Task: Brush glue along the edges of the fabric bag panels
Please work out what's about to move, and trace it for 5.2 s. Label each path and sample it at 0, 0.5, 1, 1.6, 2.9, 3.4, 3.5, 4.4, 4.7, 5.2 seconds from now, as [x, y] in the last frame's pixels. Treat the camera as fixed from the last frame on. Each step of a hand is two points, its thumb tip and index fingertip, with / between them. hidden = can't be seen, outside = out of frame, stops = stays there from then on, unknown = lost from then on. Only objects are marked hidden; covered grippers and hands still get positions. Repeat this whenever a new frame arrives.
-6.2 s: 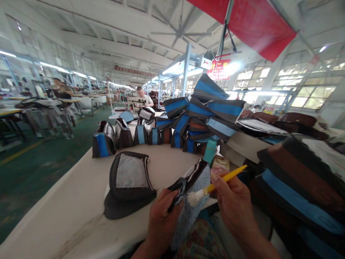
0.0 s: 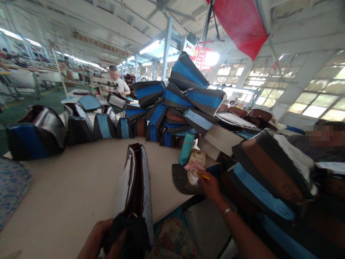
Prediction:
yellow-handled glue brush: [203, 176] [200, 176] [206, 182] [227, 196] [204, 198] [203, 213] [207, 205] [204, 212] [205, 218] [205, 206]
dark bag with grey and patterned lining: hidden hidden [133, 199] [146, 191] [145, 191] [148, 193] [149, 194] [150, 198] [147, 199] [135, 197]
right hand: [198, 176]/[198, 173] [196, 175]/[196, 174] [205, 183]/[202, 179] [209, 191]/[206, 186] [198, 197]/[194, 195] [196, 209]/[192, 215] [198, 204]/[195, 209] [195, 214]/[193, 222] [197, 217]/[195, 225] [201, 201]/[201, 201]

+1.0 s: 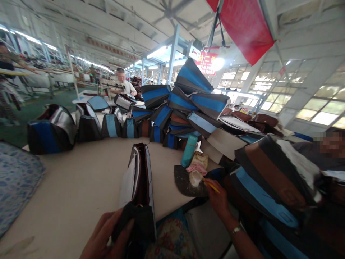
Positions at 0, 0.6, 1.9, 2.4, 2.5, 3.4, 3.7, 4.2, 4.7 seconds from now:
yellow-handled glue brush: [208, 183] [228, 194] [206, 195] [205, 208] [209, 201] [205, 208] [206, 213] [206, 202] [178, 209]
dark bag with grey and patterned lining: [138, 194] [151, 187] [150, 187] [153, 189] [153, 190] [154, 194] [151, 195] [141, 192] [127, 190]
left hand: [131, 222]/[131, 209] [163, 201]/[167, 195] [160, 202]/[163, 203] [173, 212]/[176, 206] [174, 213]/[177, 208] [176, 218]/[178, 212] [169, 217]/[174, 210] [123, 204]/[124, 200] [126, 212]/[107, 200]
right hand: [207, 185]/[204, 181] [210, 188]/[208, 184] [200, 195]/[196, 192] [198, 204]/[194, 209] [200, 200]/[197, 204] [196, 210]/[195, 216] [199, 212]/[197, 219] [203, 197]/[203, 199] [179, 203]/[179, 205]

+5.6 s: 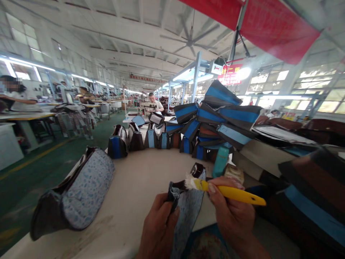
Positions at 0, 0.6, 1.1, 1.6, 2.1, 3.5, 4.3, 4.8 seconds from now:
yellow-handled glue brush: [224, 191] [213, 201] [208, 226] [223, 216] [250, 217] hidden [235, 200] [240, 211]
dark bag with grey and patterned lining: [188, 201] [187, 203] [188, 197] [181, 200] [170, 189] [181, 188] [182, 194] [183, 196]
left hand: [179, 206]/[183, 208] [178, 209]/[183, 209] [175, 213]/[179, 209] [156, 210]/[158, 201] [145, 173]/[140, 170] [200, 209]/[198, 195] [196, 219]/[198, 215] [193, 215]/[194, 214]
right hand: [211, 188]/[208, 187] [205, 200]/[200, 199] [194, 220]/[193, 216] [214, 213]/[208, 213] [244, 211]/[241, 211] unknown

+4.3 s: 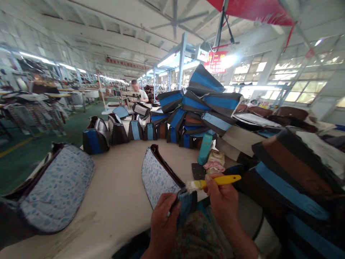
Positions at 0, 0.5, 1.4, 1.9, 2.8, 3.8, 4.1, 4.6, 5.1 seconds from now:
yellow-handled glue brush: [213, 182] [217, 191] [223, 204] [201, 213] [204, 221] [211, 186] [203, 187] [215, 191] [220, 200]
dark bag with grey and patterned lining: [166, 183] [167, 185] [168, 185] [164, 183] [166, 182] [167, 183] [166, 182] [167, 183] [158, 190]
left hand: [179, 204]/[182, 200] [176, 201]/[177, 200] [175, 202]/[175, 202] [177, 211]/[178, 206] [180, 202]/[182, 195] [181, 207]/[183, 199] [180, 207]/[182, 199] [176, 208]/[181, 204] [145, 198]/[143, 196]
right hand: [206, 178]/[206, 183] [208, 186]/[206, 187] [211, 198]/[208, 191] [195, 207]/[190, 204] [204, 219]/[195, 213] [201, 185]/[200, 187] [197, 188]/[196, 191] [205, 189]/[203, 190] [212, 197]/[211, 196]

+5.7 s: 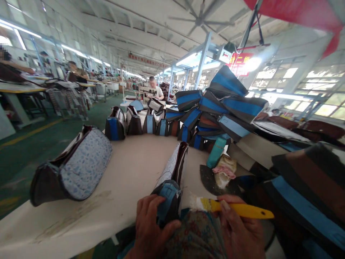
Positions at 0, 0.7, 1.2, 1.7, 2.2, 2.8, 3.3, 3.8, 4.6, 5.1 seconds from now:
yellow-handled glue brush: [232, 209] [232, 211] [228, 212] [224, 211] [221, 211] [222, 210] [222, 212] [217, 213] [216, 216] [215, 217]
dark bag with grey and patterned lining: [170, 183] [176, 177] [176, 177] [176, 175] [176, 176] [179, 174] stops
left hand: [176, 219]/[165, 202] [182, 204]/[174, 189] [173, 197]/[167, 185] [174, 195]/[168, 183] [172, 198]/[166, 187] [168, 194]/[166, 184] [174, 192]/[166, 183] [170, 193]/[165, 188] [170, 196]/[165, 191] [171, 196]/[165, 191]
right hand: [224, 205]/[222, 201] [226, 207]/[225, 210] [221, 208]/[220, 209] [222, 205]/[220, 207] [219, 206]/[218, 207] [221, 204]/[218, 207] [221, 206]/[218, 209] [217, 207]/[214, 210] [216, 208]/[213, 212] [215, 209]/[213, 213]

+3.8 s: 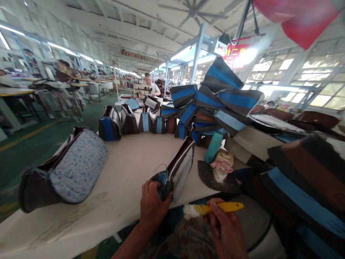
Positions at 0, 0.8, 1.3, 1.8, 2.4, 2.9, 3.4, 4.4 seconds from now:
yellow-handled glue brush: [213, 209] [212, 211] [211, 212] [210, 211] [210, 210] [209, 211] [208, 213] [221, 200]
left hand: [167, 191]/[161, 187] [167, 194]/[161, 189] [167, 194]/[161, 189] [168, 195]/[161, 190] [168, 195]/[161, 190] [168, 195]/[160, 190] [167, 195]/[161, 190] [175, 181]/[172, 176]
right hand: [213, 203]/[210, 206] [211, 204]/[209, 208] [211, 205]/[209, 208] [210, 204]/[208, 208] [210, 203]/[208, 207] [210, 204]/[208, 209] [209, 205]/[207, 210] [224, 195]/[220, 200]

